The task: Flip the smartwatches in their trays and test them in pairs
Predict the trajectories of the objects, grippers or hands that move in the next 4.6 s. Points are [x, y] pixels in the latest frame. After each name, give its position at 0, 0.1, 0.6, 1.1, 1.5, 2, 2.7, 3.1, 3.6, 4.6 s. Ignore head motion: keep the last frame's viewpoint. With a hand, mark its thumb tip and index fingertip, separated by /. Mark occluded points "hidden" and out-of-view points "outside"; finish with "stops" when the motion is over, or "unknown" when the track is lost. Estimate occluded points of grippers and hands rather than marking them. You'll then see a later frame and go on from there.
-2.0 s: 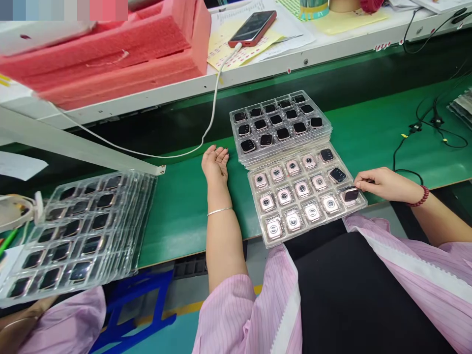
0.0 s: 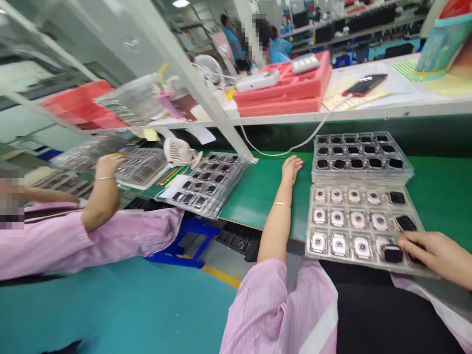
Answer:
black charging cable: hidden outside outside outside outside outside outside outside [462, 222] [459, 221]
pink smartwatch: [392, 254] [390, 251] [387, 244] stops
left hand: [296, 157]/[295, 156] [295, 158]/[294, 156] [292, 156]/[293, 156] [292, 156]/[293, 156] [282, 159]/[286, 155] stops
right hand: [397, 242]/[407, 257] [395, 243]/[407, 257] [395, 230]/[397, 238] [390, 212]/[396, 222] [387, 214]/[393, 223] [383, 194]/[382, 199] [380, 189]/[391, 199] [376, 188]/[377, 192] [360, 196]/[362, 201] [364, 207]/[366, 210]

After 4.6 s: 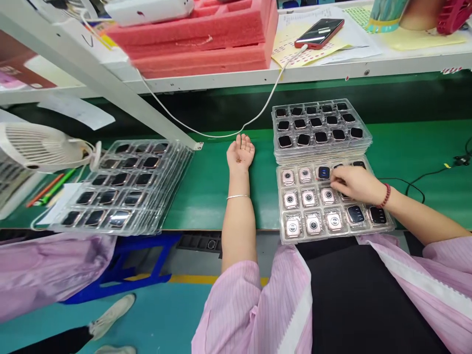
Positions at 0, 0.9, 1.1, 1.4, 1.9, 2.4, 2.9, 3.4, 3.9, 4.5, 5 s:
black charging cable: [410, 183] [408, 190] [411, 191] [410, 190] [409, 202] [408, 201] [397, 199] [389, 196] [389, 186] [396, 178] [399, 179]
left hand: [236, 141]/[239, 136] [236, 141]/[241, 134] [240, 144]/[243, 136] [254, 167]/[260, 160] [258, 190]/[263, 183] [256, 191]/[263, 183] [256, 190]/[262, 183] [255, 190]/[262, 184] [255, 189]/[262, 184] [257, 190]/[261, 185] [257, 193]/[260, 185]
right hand: [332, 183]/[334, 186] [333, 190]/[339, 196] [333, 191]/[339, 196] [337, 186]/[338, 190] [343, 213]/[346, 220] [341, 215]/[346, 220] [320, 198]/[323, 202] [314, 194]/[320, 200] [314, 193]/[322, 197] [311, 165]/[316, 172] [309, 167]/[313, 171]

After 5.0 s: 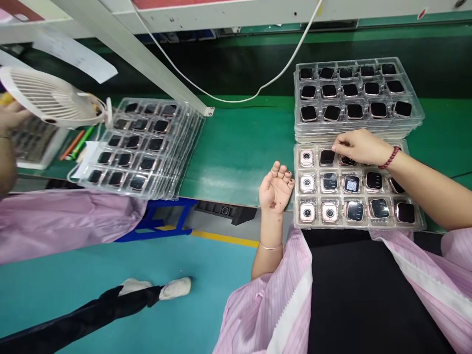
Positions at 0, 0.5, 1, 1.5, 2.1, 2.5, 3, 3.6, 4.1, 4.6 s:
black charging cable: [451, 178] [421, 172] [439, 175] [423, 178] [440, 196] [433, 191] [396, 212] [381, 199] [375, 198] [343, 216]
right hand: [333, 149]/[337, 155] [312, 155]/[314, 160] [311, 151]/[321, 160] [311, 180]/[314, 182] [312, 179]/[318, 186] [317, 181]/[314, 183] [316, 217]/[318, 222] [316, 204]/[319, 210] [316, 206]/[320, 207] [344, 218]/[347, 219]

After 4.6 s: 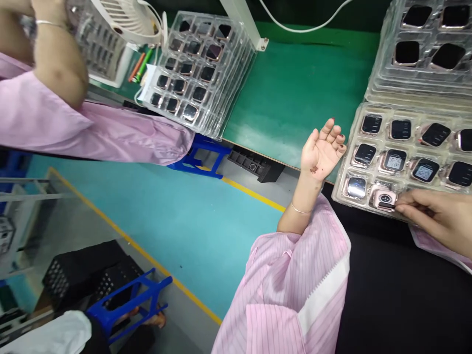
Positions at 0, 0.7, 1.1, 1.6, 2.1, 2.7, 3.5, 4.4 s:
black charging cable: [398, 205] [396, 194] outside hidden outside outside outside outside
clear plastic watch tray: [420, 169] [420, 169] [417, 173] outside outside outside stops
pink smartwatch: [457, 215] [457, 215] [457, 215] outside outside outside stops
pink smartwatch: [460, 174] [460, 174] [460, 174] outside outside outside stops
pink smartwatch: [466, 140] [466, 140] [466, 140] outside outside outside stops
pink smartwatch: [435, 135] [435, 135] [435, 135] outside outside outside stops
pink smartwatch: [425, 170] [425, 170] [425, 170] outside outside outside stops
pink smartwatch: [411, 205] [411, 205] [411, 205] outside outside outside stops
pink smartwatch: [394, 160] [394, 160] [394, 160] outside outside [461, 9] stops
pink smartwatch: [400, 129] [400, 129] [400, 129] [465, 121] outside outside stops
pink smartwatch: [372, 124] [372, 124] [372, 124] [412, 115] outside outside stops
pink smartwatch: [364, 154] [364, 154] [364, 154] [415, 154] [447, 1] [416, 12] stops
pink smartwatch: [356, 187] [356, 187] [356, 187] [399, 200] [427, 45] [408, 47] stops
pink smartwatch: [383, 199] [383, 199] [376, 194] [445, 212] [470, 52] [449, 47] stops
left hand: [316, 128]/[333, 120] [315, 128]/[332, 119] [323, 131]/[333, 126] [324, 131]/[328, 124] [323, 129]/[328, 121] [321, 129]/[326, 124] stops
right hand: [401, 207]/[400, 209] [399, 197]/[403, 198] [423, 222]/[431, 191] outside outside outside outside outside

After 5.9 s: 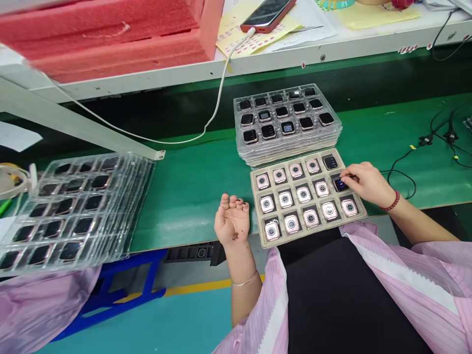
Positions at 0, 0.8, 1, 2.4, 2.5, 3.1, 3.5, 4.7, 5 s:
black charging cable: [397, 173] [389, 171] [389, 169] [387, 164] [388, 164] [390, 166] [395, 178] [411, 186] [412, 188]
right hand: [341, 178]/[342, 182] [329, 181]/[331, 186] [328, 178]/[330, 184] [316, 160]/[322, 167] [316, 160]/[322, 167] [333, 187]/[334, 190] [334, 203]/[338, 211] [357, 201]/[361, 210] [356, 199]/[361, 207]

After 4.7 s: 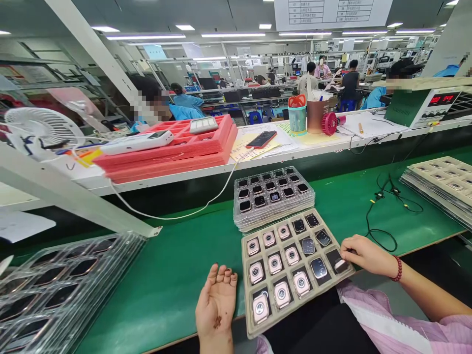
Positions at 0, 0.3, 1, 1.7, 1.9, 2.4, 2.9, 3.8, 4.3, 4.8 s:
black charging cable: [375, 231] [377, 233] [356, 219] [347, 220] [347, 219] [348, 217] [349, 222] [349, 224] [345, 220] [348, 225]
right hand: [340, 254]/[347, 263] [339, 251]/[346, 260] [316, 225]/[316, 229] [289, 229]/[291, 233] [288, 226]/[291, 231] [286, 225]/[294, 230] [296, 248]/[297, 250] [299, 247]/[302, 251] [301, 240]/[303, 245] [296, 253]/[301, 258]

